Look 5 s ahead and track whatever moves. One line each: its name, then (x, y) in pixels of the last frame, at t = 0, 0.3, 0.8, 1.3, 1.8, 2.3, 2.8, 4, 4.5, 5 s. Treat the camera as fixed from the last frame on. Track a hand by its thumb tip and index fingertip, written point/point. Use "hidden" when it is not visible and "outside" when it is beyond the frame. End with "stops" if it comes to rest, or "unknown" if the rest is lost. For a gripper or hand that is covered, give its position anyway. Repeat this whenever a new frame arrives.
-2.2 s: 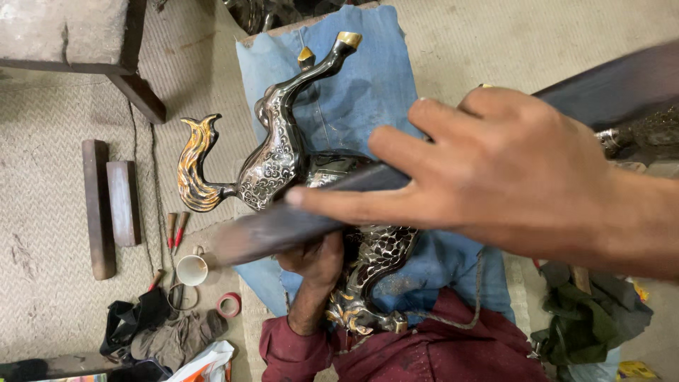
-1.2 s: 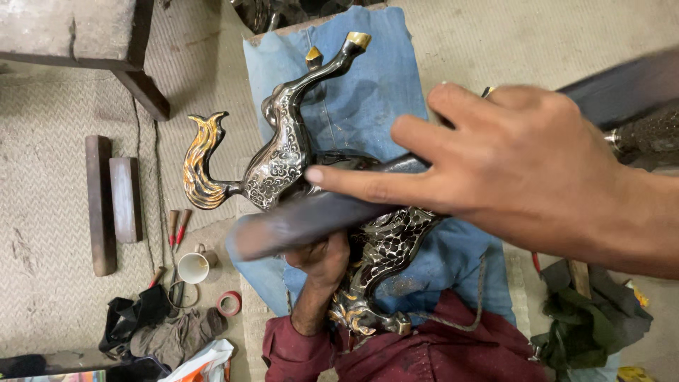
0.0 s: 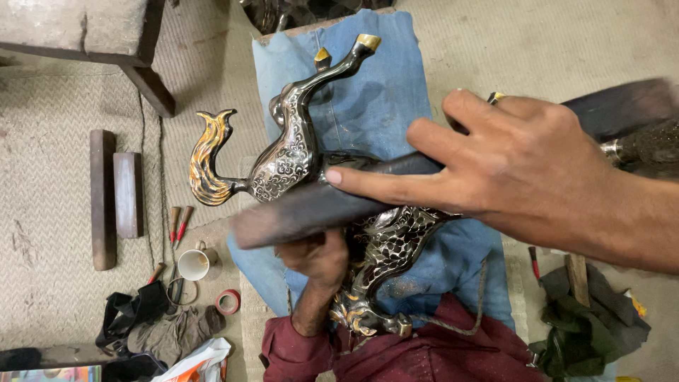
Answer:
dark wooden mallet bar: (446, 170) (394, 174) (452, 154) (387, 119) (520, 135) (562, 144) (428, 176) (464, 195) (492, 174) (495, 151)
red-handled engraving chisel: hidden hidden hidden (293, 214) (360, 201) (364, 198) hidden hidden (396, 209) (387, 207)
left hand: (336, 215)/(304, 205) (338, 216)/(303, 202) (339, 216)/(297, 201) (316, 208)/(281, 204) (362, 210)/(360, 187) (359, 212)/(359, 196) (363, 212)/(364, 198) (367, 218)/(375, 204) (375, 219)/(387, 200) (370, 216)/(381, 192)
right hand: (430, 148)/(340, 178) (425, 153)/(333, 155) (427, 168)/(325, 176) (494, 198)/(425, 99) (505, 236)/(524, 177) (513, 205)/(509, 183) (508, 194)/(456, 146) (553, 205)/(490, 163) (543, 199)/(524, 143) (533, 203)/(540, 131)

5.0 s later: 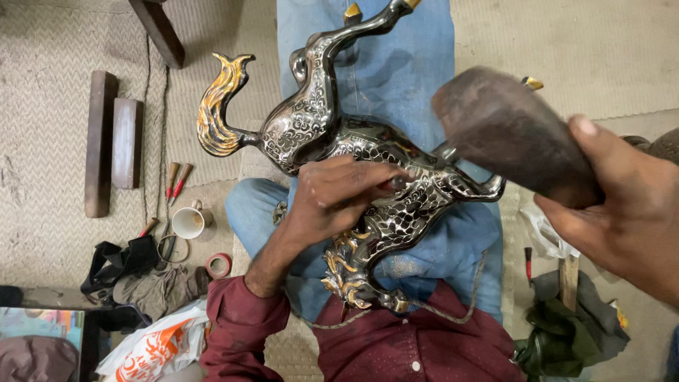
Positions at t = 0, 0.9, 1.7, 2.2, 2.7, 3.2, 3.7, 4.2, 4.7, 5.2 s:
dark wooden mallet bar: (515, 138) (483, 124) (449, 153) (500, 109) (475, 153) (616, 242) (637, 283) (623, 295) (539, 225) (619, 259)
red-handled engraving chisel: (395, 185) (375, 166) (385, 166) (390, 166) (391, 161) (391, 155) (442, 197) (443, 202) stops
left hand: (375, 193)/(391, 168) (374, 179)/(376, 155) (368, 177)/(381, 153) (365, 181)/(386, 152) (369, 184)/(396, 151) (393, 173)/(408, 135) (422, 200)/(472, 198) (422, 202)/(474, 203) (420, 206)/(472, 207) (422, 211)/(473, 207)
right hand: (544, 196)/(568, 119) (522, 173)/(552, 88) (542, 167)/(486, 118) (527, 173)/(541, 76) (552, 179)/(531, 104) (529, 226)/(554, 232) (532, 251)/(594, 236) (534, 238)/(579, 242) (526, 230)/(574, 227) (529, 225)/(550, 221)

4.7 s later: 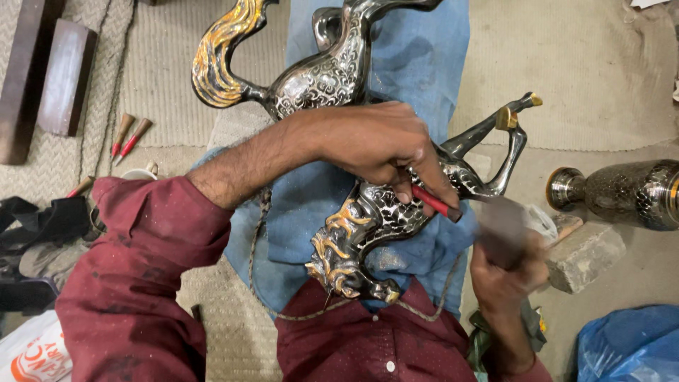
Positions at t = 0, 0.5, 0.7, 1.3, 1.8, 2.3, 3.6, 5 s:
dark wooden mallet bar: (503, 233) (566, 268) (560, 278) (554, 274) (536, 211) (505, 245) (502, 228) (550, 266)
red-handled engraving chisel: (432, 201) (431, 203) (432, 203) (430, 204) (439, 190) (428, 204) (436, 198) (380, 131)
left hand: (409, 201)/(462, 206) (411, 205)/(463, 207) (411, 205)/(461, 207) (410, 207)/(461, 210) (413, 202)/(463, 193) (407, 208)/(448, 207) (411, 207)/(464, 199) (382, 152)/(398, 119)
right hand: (487, 237)/(536, 237) (492, 233)/(514, 230) (488, 234)/(515, 229) (486, 232)/(506, 231) (473, 230)/(543, 220) (478, 236)/(530, 246) (484, 236)/(503, 227) (469, 247)/(491, 250)

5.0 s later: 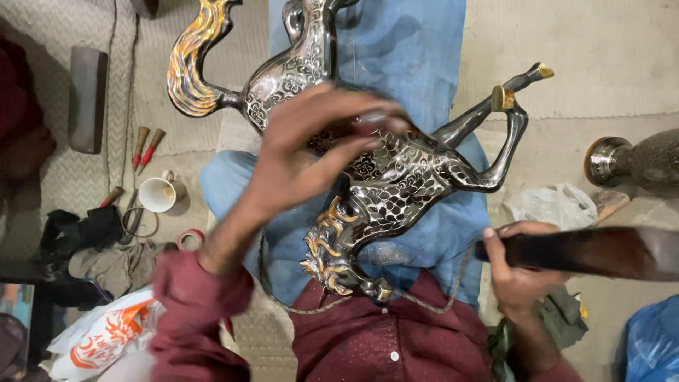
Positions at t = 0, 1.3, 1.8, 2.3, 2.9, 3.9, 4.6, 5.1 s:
dark wooden mallet bar: (584, 251) (368, 135) (414, 138) (426, 117) (408, 148) (451, 123) (439, 156) (439, 133)
red-handled engraving chisel: (366, 125) hidden hidden hidden hidden hidden hidden (344, 175)
left hand: (372, 146)/(381, 112) (368, 182)/(367, 164) (376, 176)/(364, 150) (380, 177)/(380, 164) (375, 181)/(360, 151) (381, 175)/(375, 160) (375, 177)/(373, 165) (368, 168)/(360, 156)
right hand: (491, 233)/(515, 236) (529, 164)/(469, 110) (541, 132)/(420, 108) (581, 132)/(476, 84) (546, 153)/(436, 117) (565, 139)/(495, 72) (554, 151)/(460, 91) (549, 160)/(480, 88)

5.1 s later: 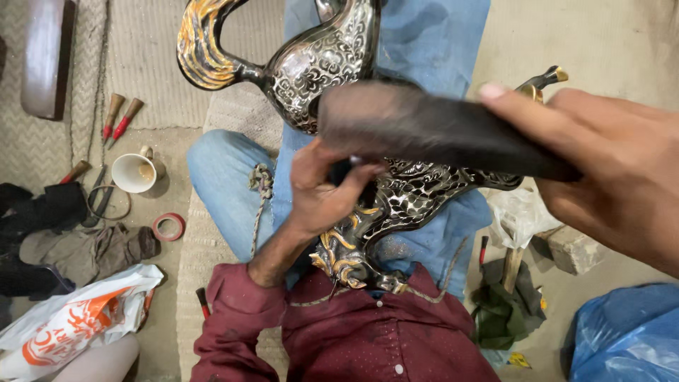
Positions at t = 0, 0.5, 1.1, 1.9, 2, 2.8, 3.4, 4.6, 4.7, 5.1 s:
dark wooden mallet bar: (451, 129) (501, 130) (466, 132) (507, 105) (462, 151) (564, 104) (496, 142) (576, 174) (598, 167) (613, 146)
red-handled engraving chisel: (352, 164) (391, 154) (385, 155) (390, 159) (384, 168) (402, 161) (407, 161) (437, 168) stops
left hand: (376, 160)/(373, 147) (390, 169)/(396, 132) (384, 173)/(392, 135) (385, 176)/(395, 144) (384, 175)/(393, 150) (390, 179)/(407, 141) (396, 172)/(411, 145) (401, 170)/(454, 143) (403, 170)/(458, 140) (405, 176)/(453, 150)
right hand: (552, 163)/(501, 87) (536, 169)/(561, 100) (532, 184)/(538, 123) (528, 179)/(552, 87) (532, 181)/(509, 119) (550, 179)/(537, 133) (555, 209)/(559, 139) (558, 220)/(619, 194) (550, 216)/(615, 181) (560, 202)/(626, 164)

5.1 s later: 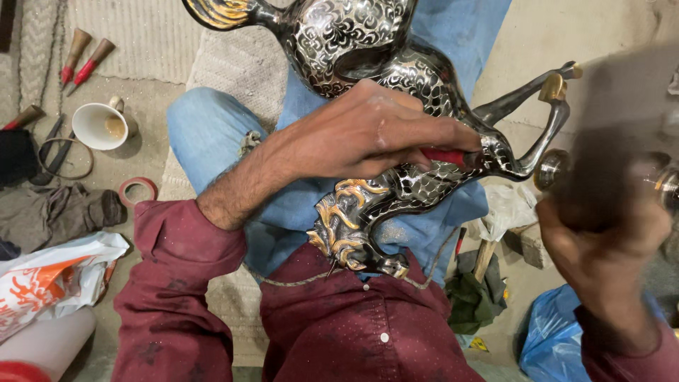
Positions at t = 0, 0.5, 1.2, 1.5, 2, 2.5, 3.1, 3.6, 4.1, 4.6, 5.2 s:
dark wooden mallet bar: (610, 149) (561, 170) (645, 225) (541, 156) (552, 143) (434, 140) (267, 151) (280, 183) (310, 193) (357, 138) (365, 141)
red-handled engraving chisel: (448, 157) (446, 159) (448, 155) (442, 142) (347, 102) hidden hidden hidden hidden hidden hidden
left hand: (409, 159)/(466, 135) (413, 161)/(464, 139) (411, 150)/(466, 136) (426, 142)/(471, 122) (369, 113)/(338, 82) (334, 121)/(299, 92) (336, 131)/(317, 105) (338, 143)/(326, 119) (346, 150)/(338, 127) (343, 151)/(337, 130) (346, 158)/(342, 139)
right hand: (549, 199)/(623, 166) (564, 211)/(595, 176) (594, 224)/(606, 221) (553, 221)/(593, 175) (528, 202)/(622, 157) (521, 168)/(501, 126) (470, 163)/(369, 124) (507, 177)/(440, 135) (509, 165)/(442, 131) (488, 151)/(425, 111) (500, 147)/(422, 116)

